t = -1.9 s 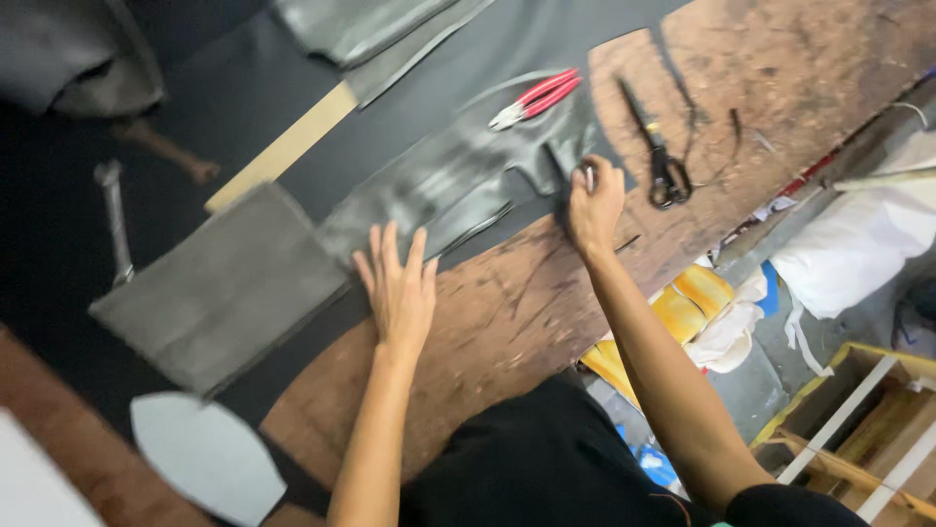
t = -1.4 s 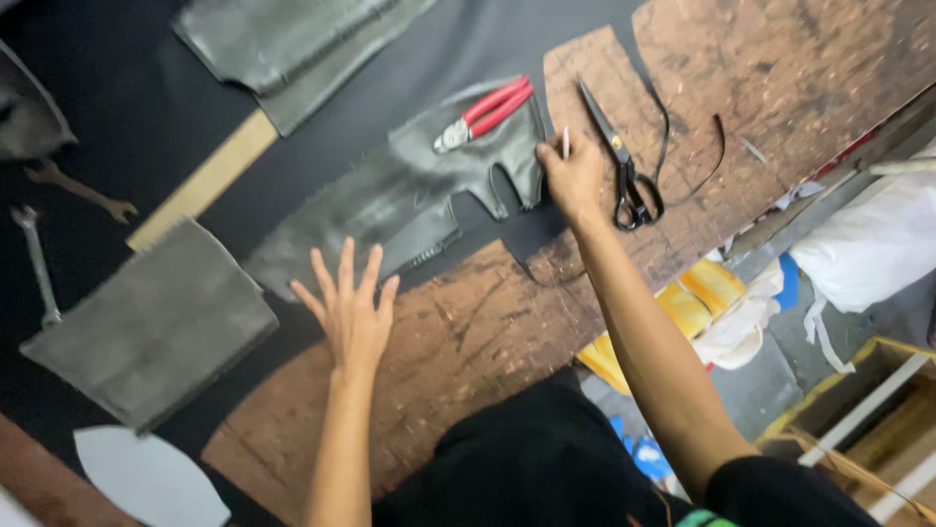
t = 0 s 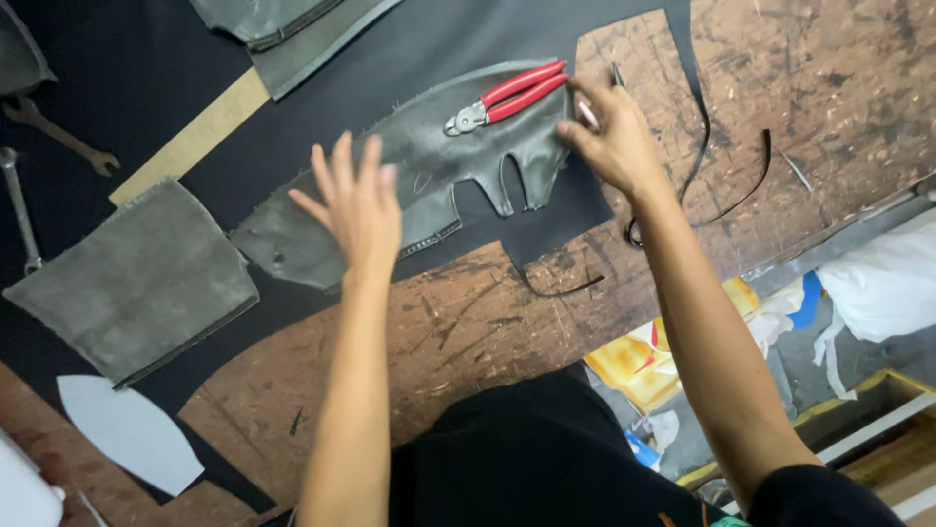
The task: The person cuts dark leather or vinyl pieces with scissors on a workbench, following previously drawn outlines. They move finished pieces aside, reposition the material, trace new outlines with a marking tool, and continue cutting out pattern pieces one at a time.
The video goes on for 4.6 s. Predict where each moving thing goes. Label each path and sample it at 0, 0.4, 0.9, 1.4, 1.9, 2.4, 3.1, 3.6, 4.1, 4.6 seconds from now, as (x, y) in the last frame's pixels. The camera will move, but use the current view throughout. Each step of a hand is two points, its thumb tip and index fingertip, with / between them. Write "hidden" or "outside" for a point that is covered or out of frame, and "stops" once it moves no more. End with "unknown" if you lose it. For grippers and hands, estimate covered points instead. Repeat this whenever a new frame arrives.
notched gray leather piece: (409, 176) (406, 170) (405, 166) (387, 171) stops
white marking stick: (588, 113) (588, 86) (585, 91) (570, 226) (559, 250) (587, 293) outside outside (700, 55) (682, 73)
black vinyl panel with white backing: hidden hidden hidden hidden outside outside outside outside outside (646, 40)
left hand: (394, 164)/(375, 128) (347, 146)/(343, 144) (358, 170)/(347, 145) (338, 325)/(323, 308) (351, 318)/(342, 297) (389, 314)/(386, 297) (445, 230)/(429, 216) (442, 241)/(419, 221) (438, 241)/(414, 221) (437, 235)/(414, 214)
right hand: (553, 134)/(569, 73) (560, 91)/(571, 60) (562, 97)/(573, 68) (561, 218)/(565, 193) (562, 253)/(562, 225) (586, 293)/(588, 273) outside outside (698, 69)/(687, 56) (677, 81)/(671, 41)

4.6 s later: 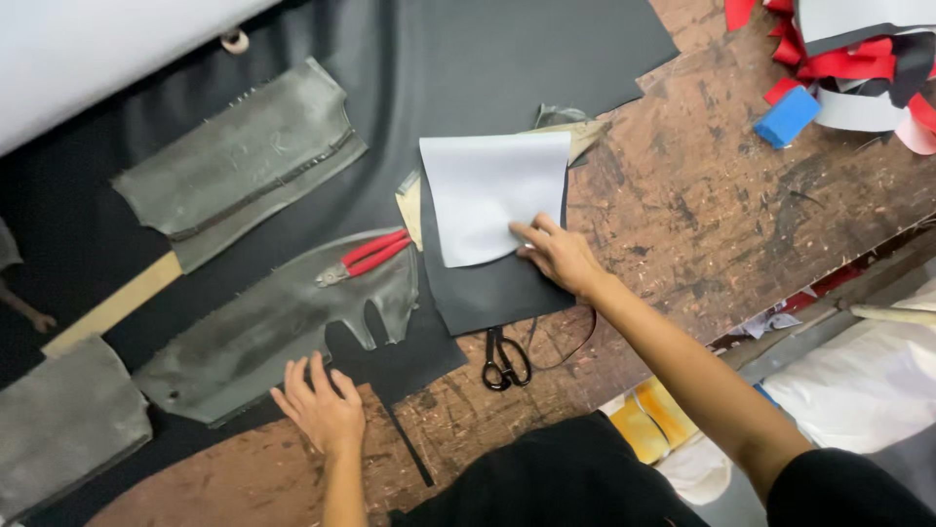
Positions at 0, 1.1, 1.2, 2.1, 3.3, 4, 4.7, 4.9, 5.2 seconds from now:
white marking stick: (528, 249) (849, 257) (836, 252) (687, 207) hidden hidden hidden hidden (584, 260)
black vinyl panel with white backing: (494, 227) (671, 263) (663, 259) (660, 254) outside hidden hidden hidden hidden
curled notched gray leather piece: (9, 244) (9, 244) (9, 244) (9, 244) (9, 244) outside (243, 199) (256, 213) (259, 212)
left hand: (336, 373)/(317, 355) (499, 294)/(480, 268) (507, 288)/(484, 263) (633, 261)/(608, 234) outside outside (281, 272)/(278, 263) (282, 291)/(292, 288) (211, 236)/(203, 241)
right hand: (526, 254)/(516, 226) (811, 249)/(813, 249) (805, 243)/(809, 245) (669, 217)/(660, 210) (554, 241)/(556, 240) (577, 229)/(579, 233) (579, 255)/(590, 256) (578, 253)/(586, 252) (572, 252)/(583, 251)

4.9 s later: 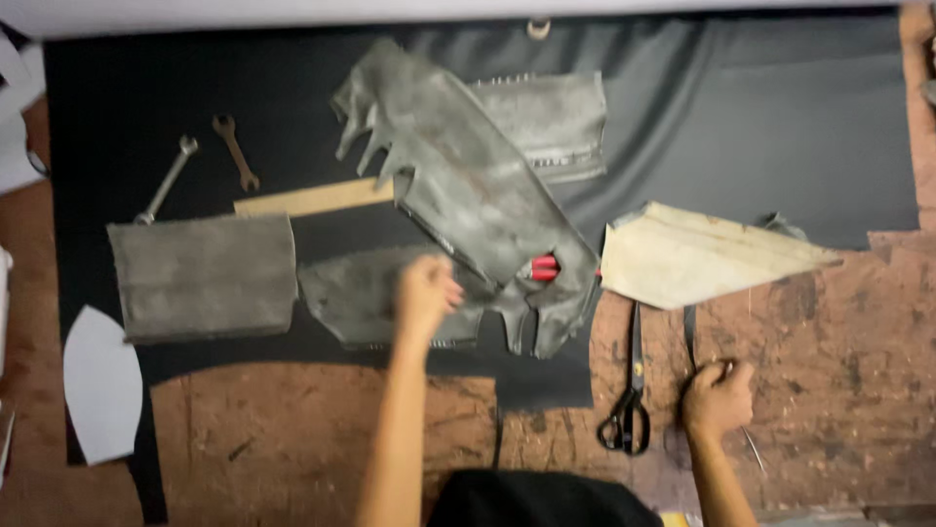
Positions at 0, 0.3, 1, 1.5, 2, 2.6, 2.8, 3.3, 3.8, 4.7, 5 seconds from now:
white marking stick: hidden (729, 368) (770, 366) (875, 405) outside (802, 337) (812, 314) hidden hidden (728, 360) (790, 338)
black-handled scissors: (632, 388) (632, 388) (632, 388) (632, 388) (632, 388) (632, 388) (632, 388) (632, 388) (632, 388) (658, 370) (702, 370)
gray leather piece with cream backing: (702, 256) (702, 256) (702, 256) (702, 256) (702, 256) (702, 256) (702, 256) (796, 147) (786, 135) (796, 164) (796, 164)
curled notched gray leather piece: (461, 176) (473, 179) (737, 297) outside outside outside outside outside outside hidden hidden
left hand: (446, 255)/(449, 256) (421, 178)/(402, 176) (571, 375)/(572, 360) (655, 345)/(650, 321) (562, 323)/(546, 299) (567, 406)/(561, 388) (556, 421)/(550, 404) (607, 376)/(606, 358) (633, 379)/(632, 364) (668, 386)/(644, 372) (710, 379)/(700, 366)
right hand: (723, 358)/(730, 360) (722, 355)/(731, 359) (733, 363)/(748, 332) (794, 395)/(789, 372) outside (776, 319)/(779, 310) (766, 305)/(801, 275) (900, 133)/(919, 139) (855, 210)/(834, 182) (704, 358)/(701, 331) (798, 319)/(798, 284)

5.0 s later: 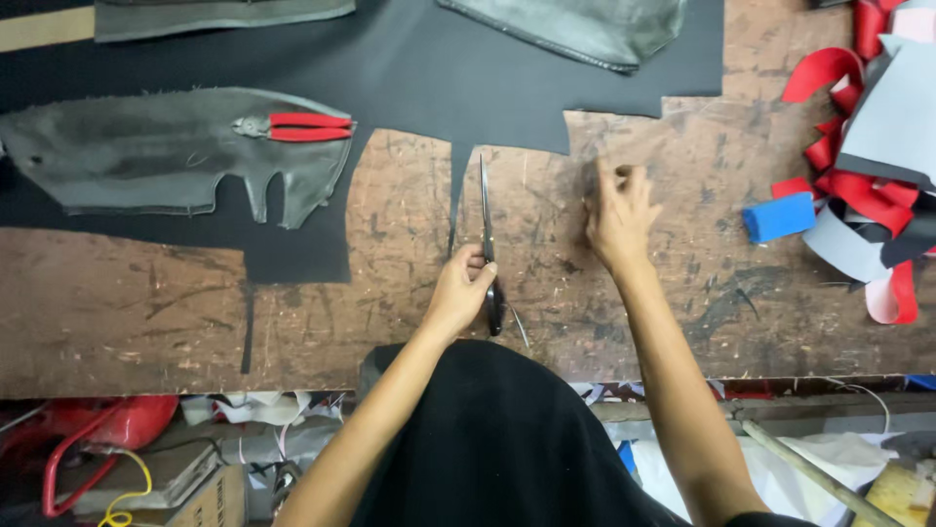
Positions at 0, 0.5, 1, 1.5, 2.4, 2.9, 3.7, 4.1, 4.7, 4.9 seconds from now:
white marking stick: (559, 217) (673, 178) stops
black-handled scissors: (490, 256) (517, 242) (558, 243) (542, 159) (534, 212) (502, 245) (431, 244) (415, 246) (360, 245) (340, 245)
thin black vinyl strip: (456, 205) (456, 205) (458, 185) (458, 179) (377, 359) hidden hidden hidden hidden hidden
left hand: (496, 265)/(494, 254) (498, 247)/(501, 236) (448, 237)/(455, 207) (448, 244)/(455, 209) (353, 412)/(358, 381) (333, 389)/(326, 364) (384, 299)/(364, 271) (388, 304)/(370, 275) (392, 309)/(374, 281) (392, 310)/(376, 283)
right hand: (591, 203)/(590, 163) (575, 249)/(536, 269) (594, 269)/(580, 274) (596, 177)/(574, 173) (592, 226)/(572, 216) (547, 266)/(534, 262) (485, 257)/(475, 249) (467, 258)/(457, 248) (410, 257)/(404, 250) (385, 258)/(382, 253)

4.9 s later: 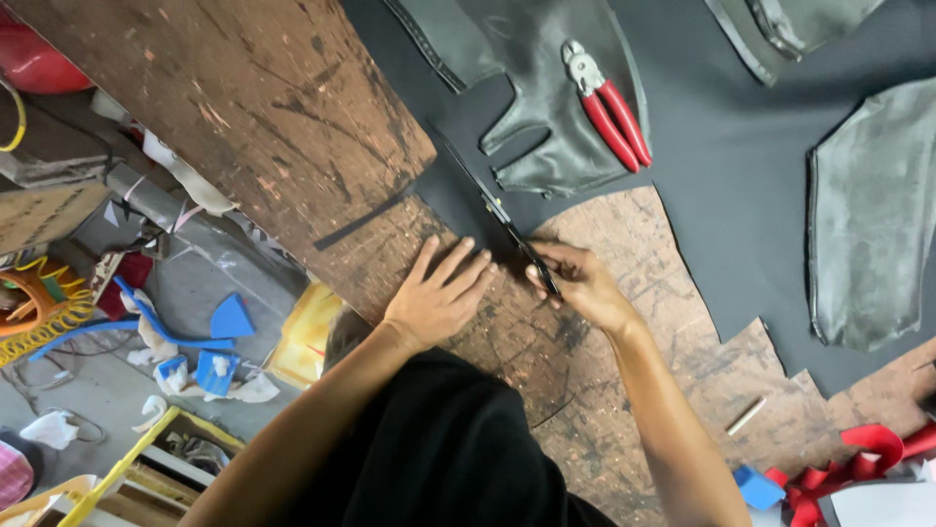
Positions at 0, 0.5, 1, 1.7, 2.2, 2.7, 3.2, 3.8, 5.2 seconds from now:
black-handled scissors: (502, 215) (464, 171) (447, 144) (416, 111) (388, 74) (354, 24) outside (392, 164) (339, 145)
black vinyl offcut with thin tail: (462, 214) (452, 213) (454, 213) (461, 226) (463, 229) (462, 220) (458, 216) (249, 154) hidden
left hand: (477, 302)/(488, 269) (478, 309)/(493, 277) (479, 313)/(494, 282) (481, 318)/(497, 290) (481, 318)/(494, 291) (476, 313)/(493, 289) (487, 298)/(489, 286) (259, 235)/(285, 217) outside
right hand: (528, 271)/(519, 251) (499, 232)/(489, 214) (487, 211)/(475, 204) (459, 182)/(448, 173) (431, 149)/(424, 143) (403, 119)/(395, 102) (368, 69)/(359, 48) (431, 229)/(424, 204) (286, 41)/(311, 17)

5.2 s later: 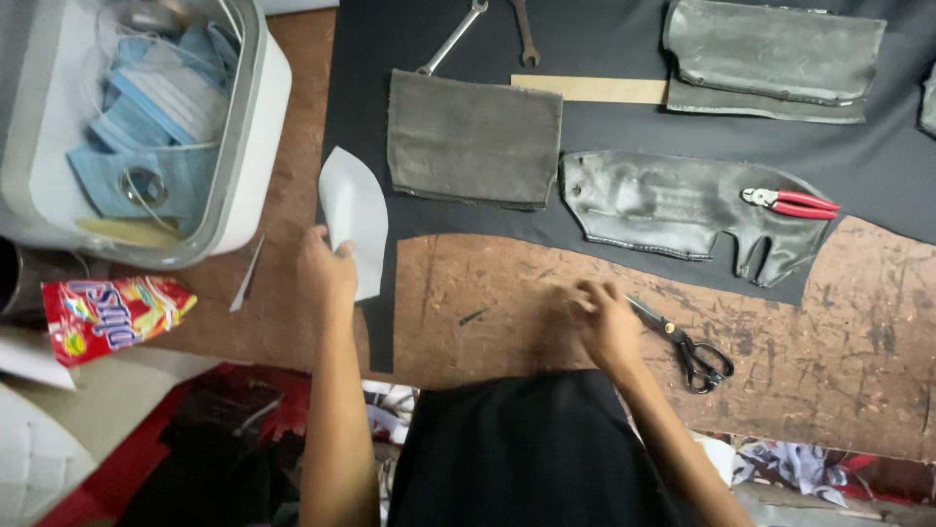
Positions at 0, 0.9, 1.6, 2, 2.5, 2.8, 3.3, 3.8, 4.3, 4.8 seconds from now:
rectangular gray leather piece: (474, 139) (434, 160) (429, 152) (428, 145) (431, 145) (428, 146) (446, 148) stops
white leaf-shaped piece: (354, 220) (284, 286) stops
left hand: (345, 246)/(320, 230) (366, 198)/(346, 171) (358, 197)/(351, 176) (452, 190)/(442, 153) (447, 192)/(428, 151) (431, 187)/(411, 150) (415, 185)/(398, 153) (490, 167)/(491, 152) (552, 165)/(548, 150) (528, 157)/(525, 149)
right hand: (577, 305)/(581, 284) (481, 219)/(501, 186) (497, 224)/(509, 195) (493, 224)/(506, 198) (492, 229)/(506, 202) (493, 233)/(507, 208) (507, 258)/(516, 229) (723, 314)/(739, 304) (790, 257)/(812, 254) (768, 254)/(787, 250)

